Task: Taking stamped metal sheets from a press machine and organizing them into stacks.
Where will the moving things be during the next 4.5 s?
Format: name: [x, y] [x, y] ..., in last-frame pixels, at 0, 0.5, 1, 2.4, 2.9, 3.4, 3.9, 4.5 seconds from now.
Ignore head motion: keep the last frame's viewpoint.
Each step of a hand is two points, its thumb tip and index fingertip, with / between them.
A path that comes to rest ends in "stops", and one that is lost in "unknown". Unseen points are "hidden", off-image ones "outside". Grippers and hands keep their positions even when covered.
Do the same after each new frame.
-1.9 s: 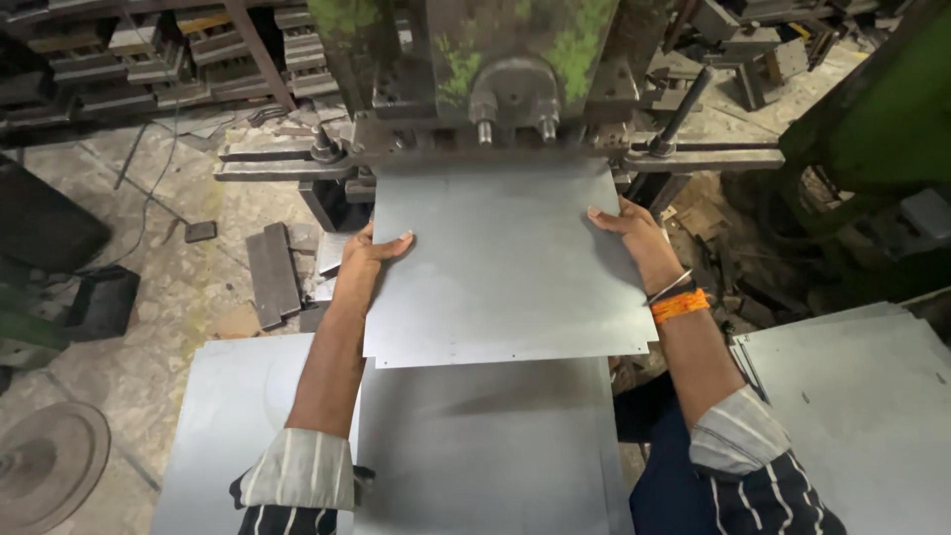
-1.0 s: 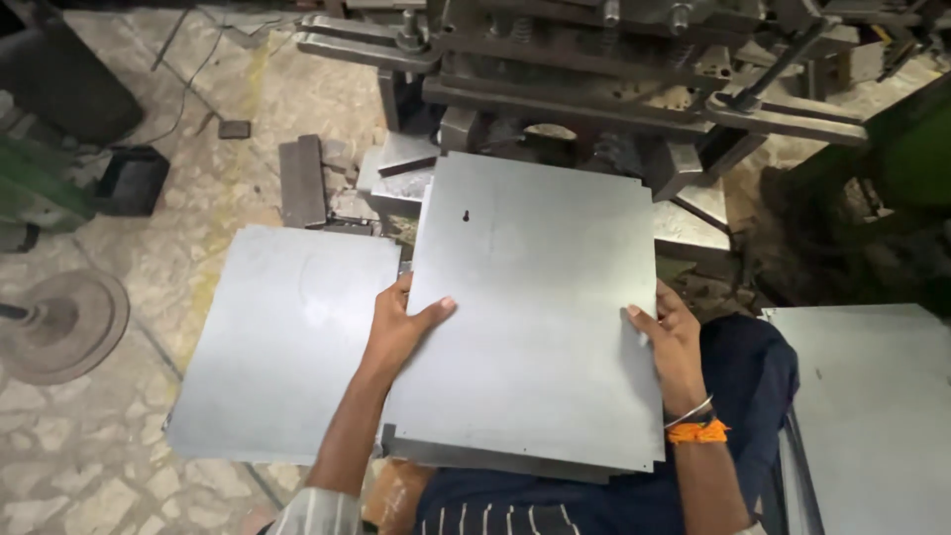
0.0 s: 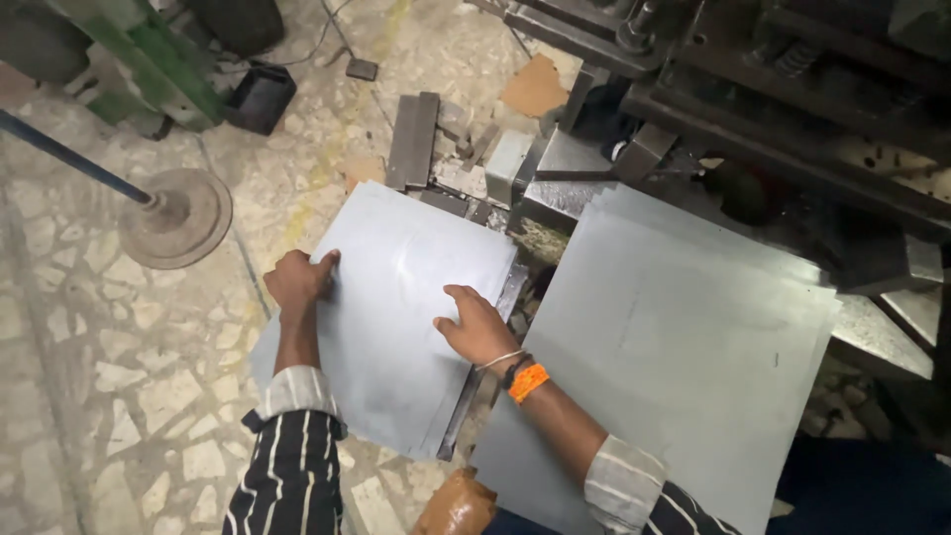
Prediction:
grey notched metal sheet: [394, 312] [380, 275] [826, 373] outside [931, 294] [906, 436] outside outside
grey notched metal sheet: hidden hidden [403, 308] [403, 308] [403, 308] [403, 308] [403, 308] [367, 283]
left hand: [337, 254]/[317, 273] [255, 205]/[245, 231] [552, 283]/[562, 262] [705, 197]/[686, 155] [697, 191]/[673, 157] [652, 346]/[627, 281] [519, 267]/[500, 235] [294, 239]/[268, 260]
right hand: [439, 321]/[447, 288] [502, 304]/[526, 275] [852, 374]/[866, 342] outside outside [899, 415]/[940, 370] [647, 313]/[656, 278] [442, 315]/[468, 269]

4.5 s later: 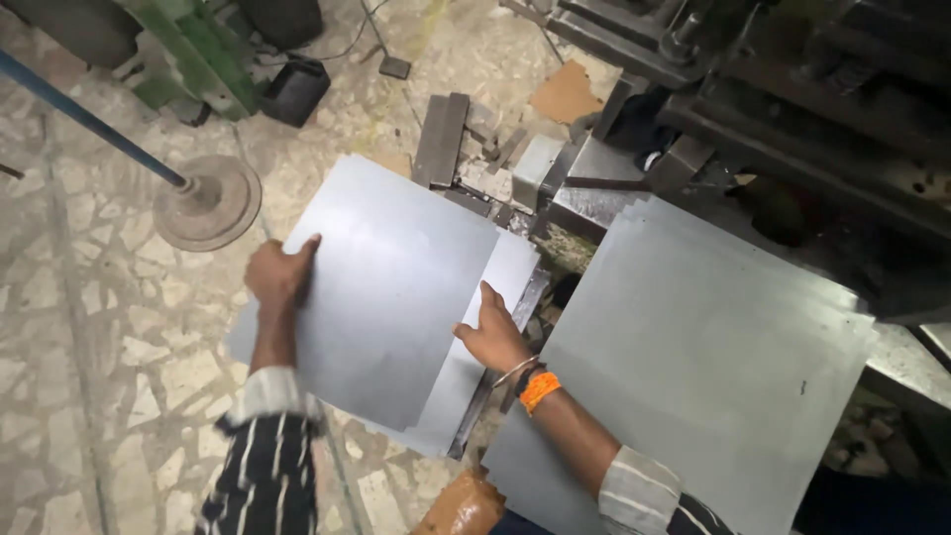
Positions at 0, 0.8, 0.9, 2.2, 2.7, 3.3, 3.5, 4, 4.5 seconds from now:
grey notched metal sheet: [383, 290] [793, 360] [841, 365] [874, 312] [867, 304] [847, 318] [783, 418] [732, 491] [732, 491]
grey notched metal sheet: [461, 379] [461, 379] [461, 379] [461, 379] [461, 379] [461, 379] [461, 379] [461, 379] [420, 302]
left hand: [316, 241]/[289, 259] [692, 353]/[666, 270] [715, 334]/[701, 268] [743, 242]/[723, 193] [741, 230]/[723, 188] [722, 261]/[697, 227] [676, 382]/[655, 305] [539, 300]/[536, 270] [358, 236]/[312, 258]
right hand: [456, 329]/[484, 285] [918, 418]/[946, 383] outside outside outside outside [909, 483]/[941, 442] [675, 361]/[674, 330] [479, 343]/[469, 311]

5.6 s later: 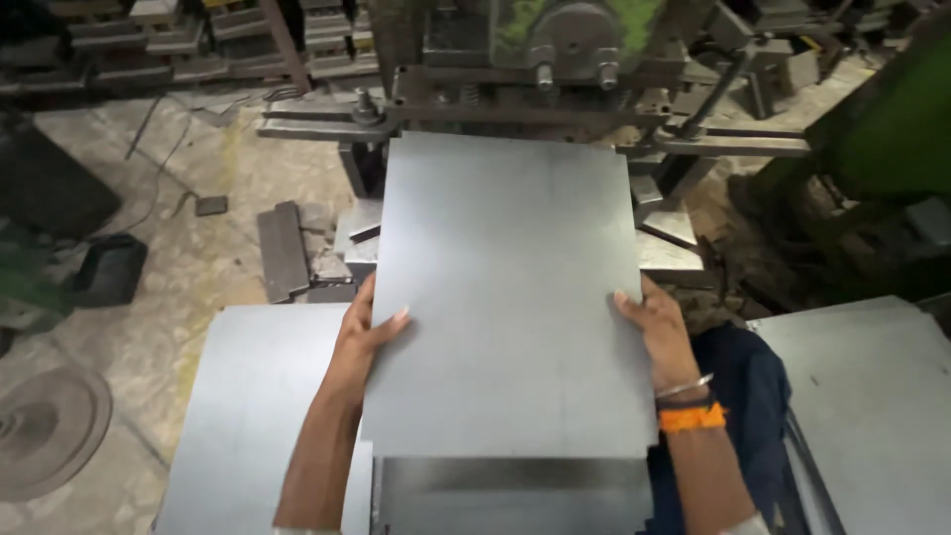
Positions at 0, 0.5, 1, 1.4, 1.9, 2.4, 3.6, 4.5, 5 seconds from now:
grey notched metal sheet: [508, 290] [532, 262] [520, 218] [514, 221] [512, 221] [517, 278] [533, 332] stops
grey notched metal sheet: [260, 416] [260, 416] [260, 416] [260, 416] [260, 416] [260, 416] [224, 408] [199, 393] [344, 320]
left hand: [404, 318]/[391, 269] [429, 267]/[424, 241] [438, 197]/[424, 180] [433, 197]/[417, 177] [433, 193]/[417, 176] [434, 297]/[407, 264] [140, 380]/[138, 410] [116, 375]/[101, 391] [175, 308]/[211, 318]
right hand: [616, 293]/[618, 273] [644, 248]/[647, 231] [621, 178]/[621, 167] [615, 178]/[616, 166] [612, 177]/[616, 166] [620, 277]/[635, 243] [286, 395]/[286, 366] [268, 368]/[266, 356] [473, 327]/[482, 299]

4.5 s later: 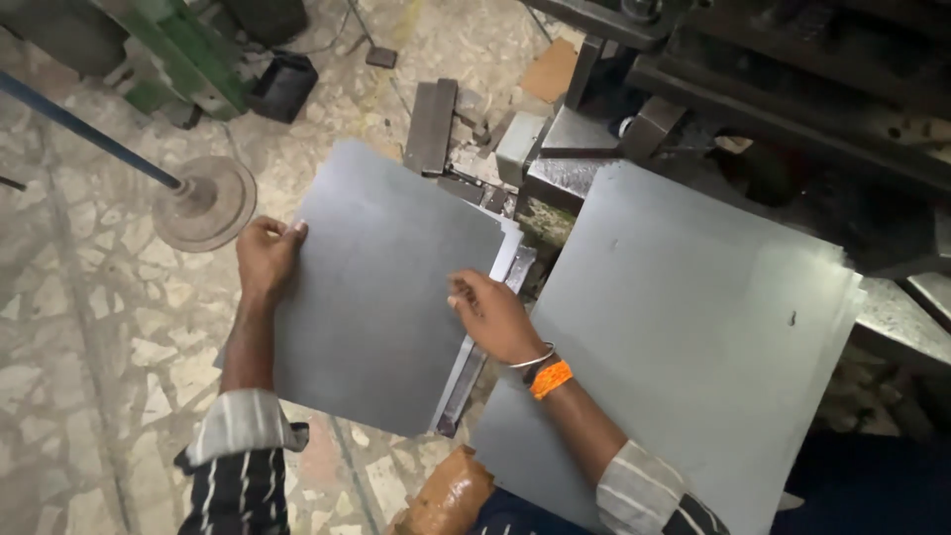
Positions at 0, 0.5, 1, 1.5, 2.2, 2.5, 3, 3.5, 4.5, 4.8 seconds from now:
grey notched metal sheet: [379, 290] [570, 299] [822, 318] [823, 258] [796, 252] [781, 260] [736, 343] [670, 360] stops
grey notched metal sheet: hidden [515, 373] [515, 373] [515, 373] [515, 373] [515, 373] [515, 373] [515, 373] [382, 284] [394, 244]
left hand: [303, 227]/[287, 236] [393, 200]/[416, 221] [708, 282]/[692, 250] [745, 201]/[729, 163] [702, 195]/[682, 160] [708, 188]/[688, 158] [680, 331]/[640, 264] [544, 296]/[537, 276] [312, 224]/[297, 241] [278, 165]/[265, 181]
right hand: [453, 299]/[451, 283] [699, 368]/[712, 333] outside outside outside outside [912, 437]/outside [817, 397]/[834, 384] [438, 303]/[444, 276] [530, 282]/[541, 259]

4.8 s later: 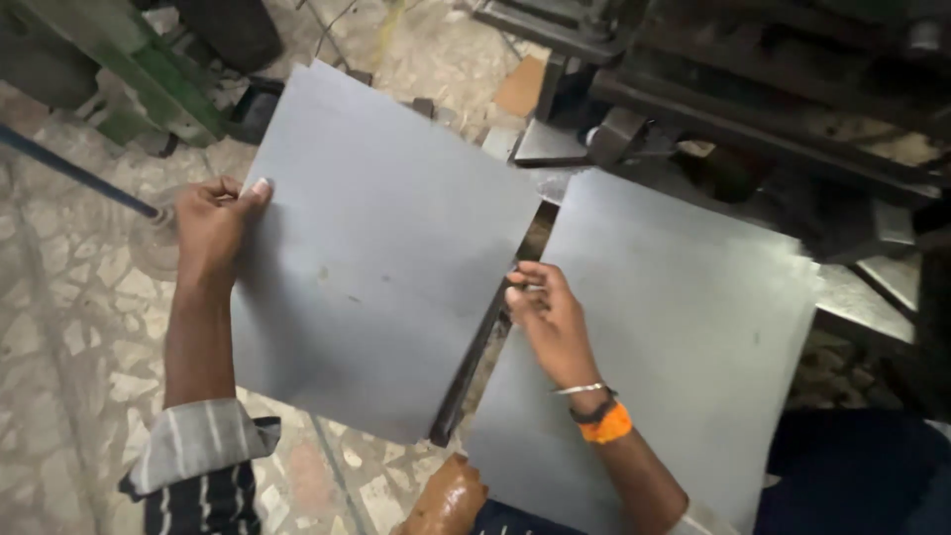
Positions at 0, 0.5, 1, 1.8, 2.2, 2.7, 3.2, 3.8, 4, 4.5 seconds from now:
grey notched metal sheet: [379, 260] [700, 312] [767, 311] [731, 256] [716, 254] [697, 277] [636, 355] stops
grey notched metal sheet: hidden [379, 311] [379, 311] [379, 311] [379, 311] [379, 311] [379, 311] [379, 311] [357, 287] [352, 261]
left hand: [263, 187]/[250, 203] [568, 293]/[558, 237] [665, 286]/[650, 238] [682, 220]/[661, 173] [662, 199]/[646, 174] [632, 251]/[611, 207] [537, 317]/[524, 272] [377, 247]/[342, 222] [304, 234]/[268, 249] [236, 192]/[238, 213]
right hand: [511, 292]/[522, 269] [852, 376]/[850, 344] [941, 350]/[946, 320] [939, 274]/[942, 245] [943, 271]/[944, 243] [907, 328]/[930, 289] [804, 400]/[831, 375] [406, 305]/[408, 286] [398, 288]/[403, 270] [510, 297]/[518, 269]

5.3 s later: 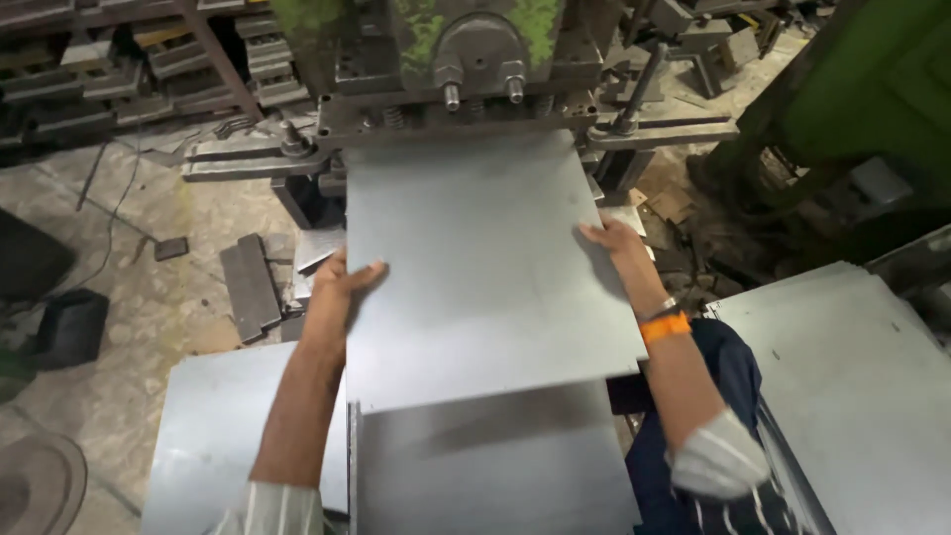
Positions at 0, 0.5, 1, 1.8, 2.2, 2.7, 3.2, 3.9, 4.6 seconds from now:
grey notched metal sheet: [478, 265] [475, 231] [476, 241] [480, 354] [453, 358] stops
grey notched metal sheet: [230, 438] [230, 438] [230, 438] [230, 438] [230, 438] [211, 465] [130, 400] [476, 271] [469, 232]
left hand: [381, 266]/[369, 247] [386, 217]/[364, 194] [382, 219]/[363, 198] [382, 373]/[356, 343] [275, 353]/[269, 344] [127, 440]/[96, 479] outside [387, 293]/[376, 280] [382, 229]/[369, 217]
right hand: [579, 225]/[583, 217] [565, 174]/[566, 168] [556, 180]/[557, 177] [571, 338]/[582, 310] [324, 362]/[315, 343] [273, 416]/[275, 394] [234, 359]/[264, 328] [584, 242]/[593, 223] [556, 185]/[560, 179]

